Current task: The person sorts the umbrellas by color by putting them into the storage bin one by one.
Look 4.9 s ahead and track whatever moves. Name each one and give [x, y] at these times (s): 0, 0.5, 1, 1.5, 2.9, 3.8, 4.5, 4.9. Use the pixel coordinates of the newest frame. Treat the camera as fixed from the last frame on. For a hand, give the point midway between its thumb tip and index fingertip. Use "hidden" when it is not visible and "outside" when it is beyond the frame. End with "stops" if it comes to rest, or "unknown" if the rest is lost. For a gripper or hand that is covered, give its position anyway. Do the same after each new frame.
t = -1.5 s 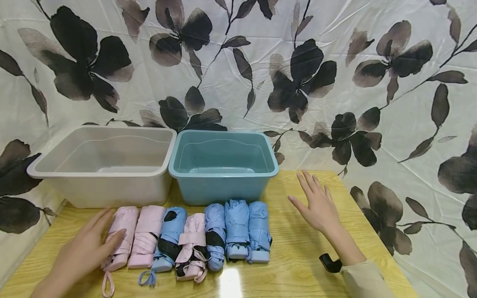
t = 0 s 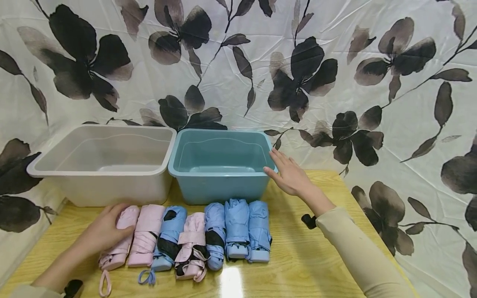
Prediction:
pink folded umbrella with wrist loop: [120, 237] [116, 236] [115, 230] [110, 199] [150, 140] [158, 155] [158, 162] [156, 165]
left hand: [128, 214] [122, 212] [115, 205] [103, 178] [143, 122] [156, 145] [158, 156] [161, 158]

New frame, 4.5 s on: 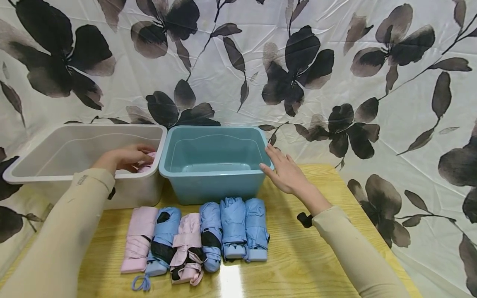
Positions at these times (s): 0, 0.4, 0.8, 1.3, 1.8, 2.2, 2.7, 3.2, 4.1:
left hand: [148, 156] [151, 158] [151, 158] [150, 160] [142, 151] [133, 162] [135, 203] [145, 221] [148, 220]

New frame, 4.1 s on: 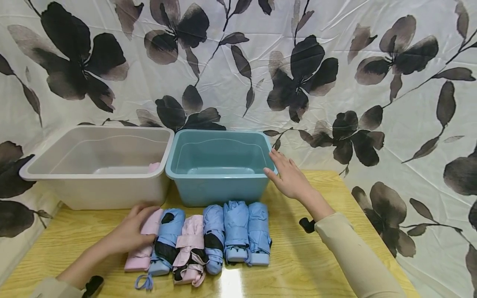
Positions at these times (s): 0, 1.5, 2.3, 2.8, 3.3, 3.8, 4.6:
flat pink folded umbrella: [145, 240] [133, 227] [113, 160] [118, 142] [126, 152] [135, 160] [139, 168]
left hand: [153, 220] [133, 205] [109, 141] [115, 124] [124, 138] [138, 154] [135, 168]

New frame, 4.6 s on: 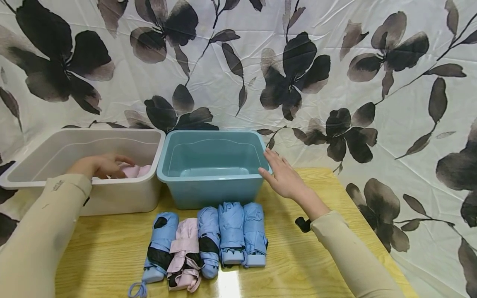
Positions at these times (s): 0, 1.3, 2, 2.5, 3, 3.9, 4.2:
left hand: [125, 171] [140, 148] [146, 192] [160, 223] [165, 225] [160, 222] [158, 216]

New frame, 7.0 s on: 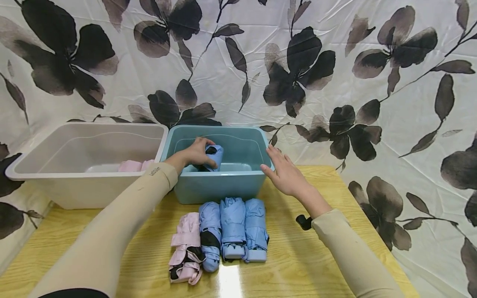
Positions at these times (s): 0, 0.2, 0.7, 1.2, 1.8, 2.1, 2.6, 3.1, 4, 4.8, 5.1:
blue and black folded umbrella with wrist loop: [212, 157] [211, 158] [209, 164] [205, 167] stops
pink and black loosely folded umbrella: [187, 247] [187, 247] [187, 247] [187, 247] [187, 247] [187, 247] [187, 247] [187, 247] [186, 248] [183, 249] [178, 243]
left hand: [210, 155] [207, 156] [203, 162] [206, 161] [217, 157] [218, 151] [203, 153] [189, 190] [190, 225] [184, 224] [179, 218]

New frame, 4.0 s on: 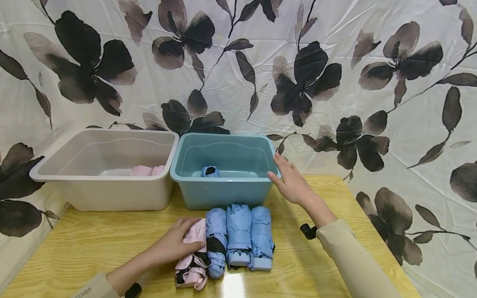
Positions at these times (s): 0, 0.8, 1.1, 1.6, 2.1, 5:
pink and black loosely folded umbrella: [193, 252] [190, 253] [186, 247] [175, 221] [149, 182] hidden
left hand: [198, 229] [192, 227] [187, 222] [170, 197] [141, 162] unknown

